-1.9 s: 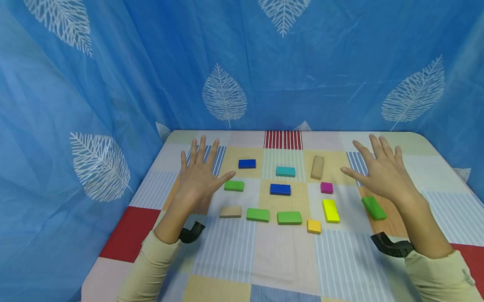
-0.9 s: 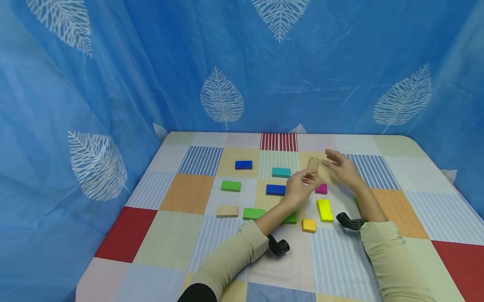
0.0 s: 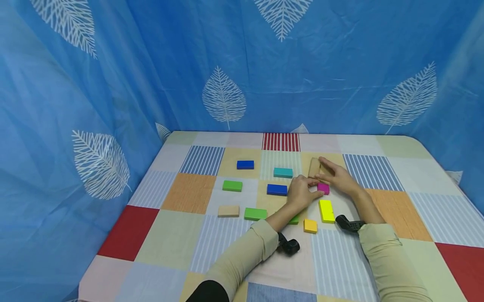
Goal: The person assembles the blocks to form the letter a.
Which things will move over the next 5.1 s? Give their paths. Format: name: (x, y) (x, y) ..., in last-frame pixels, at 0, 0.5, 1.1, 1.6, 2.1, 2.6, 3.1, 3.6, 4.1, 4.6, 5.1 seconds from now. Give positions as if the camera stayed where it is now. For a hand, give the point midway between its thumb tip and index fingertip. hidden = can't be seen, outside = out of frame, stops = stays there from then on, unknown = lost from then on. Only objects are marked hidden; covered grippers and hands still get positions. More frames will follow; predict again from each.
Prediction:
small magenta block: (324, 189) (318, 191) (312, 191) stops
yellow rectangular block: (327, 211) (327, 211) (327, 211) (327, 211) (327, 211) (327, 211) (327, 211) (327, 211) (327, 211) (326, 211) (316, 208)
left hand: (324, 188) (319, 190) (313, 188) (312, 187) (311, 186) (312, 187) (312, 186) (313, 187) (313, 186) (331, 210) (319, 209)

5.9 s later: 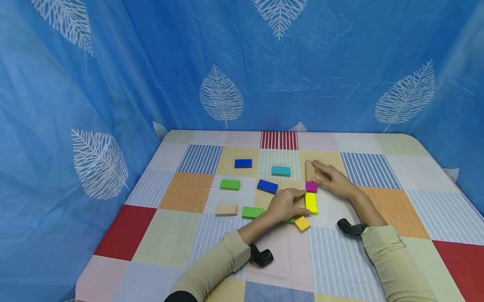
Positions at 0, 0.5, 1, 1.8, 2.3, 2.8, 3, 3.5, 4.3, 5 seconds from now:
teal rectangular block: (281, 170) (281, 170) (281, 170) (281, 170) (281, 170) (281, 170) (281, 170) (281, 170) (280, 171) (293, 165)
green rectangular block: (253, 213) (253, 213) (253, 213) (253, 213) (253, 213) (253, 213) (253, 213) (254, 212) (256, 211) (266, 202)
left hand: (311, 202) (311, 200) (311, 200) (312, 200) (311, 200) (311, 200) (311, 199) (298, 181) (279, 170) (291, 163)

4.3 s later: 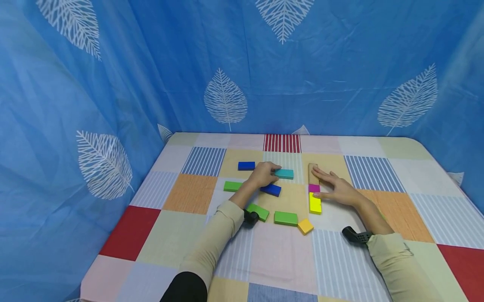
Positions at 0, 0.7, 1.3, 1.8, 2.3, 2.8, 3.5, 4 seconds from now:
teal rectangular block: (284, 174) (297, 167) (299, 167) stops
green rectangular block: (259, 212) (270, 204) stops
left hand: (282, 172) (294, 166) (297, 165) (298, 163) (298, 163) (291, 159) (247, 161) (244, 166)

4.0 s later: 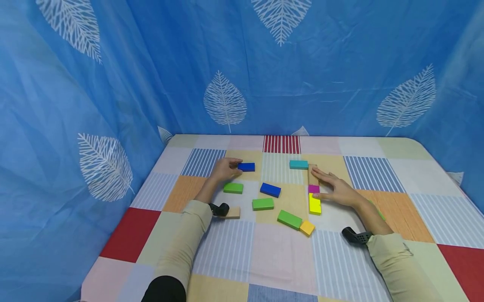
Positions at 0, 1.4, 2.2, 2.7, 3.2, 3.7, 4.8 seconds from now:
blue rectangular block: (247, 167) (279, 164) stops
left hand: (244, 166) (278, 162) (280, 164) stops

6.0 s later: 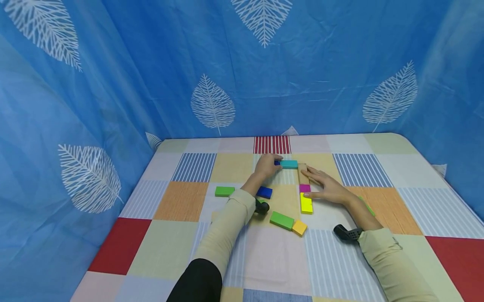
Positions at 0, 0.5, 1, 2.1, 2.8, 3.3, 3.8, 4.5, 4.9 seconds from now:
left hand: (284, 162) (285, 162) (285, 162) (276, 164) (276, 162) (266, 171) (265, 177) (268, 165) (268, 165)

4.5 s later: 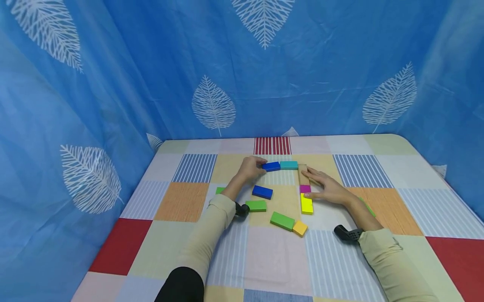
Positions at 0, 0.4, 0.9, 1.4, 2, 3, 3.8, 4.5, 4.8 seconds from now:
blue rectangular block: (262, 192) (262, 192) (262, 192) (262, 192) (271, 184) (289, 188) stops
left hand: (268, 166) (268, 166) (268, 164) (264, 191) (273, 185) (291, 188) (290, 185) (264, 206) (268, 202)

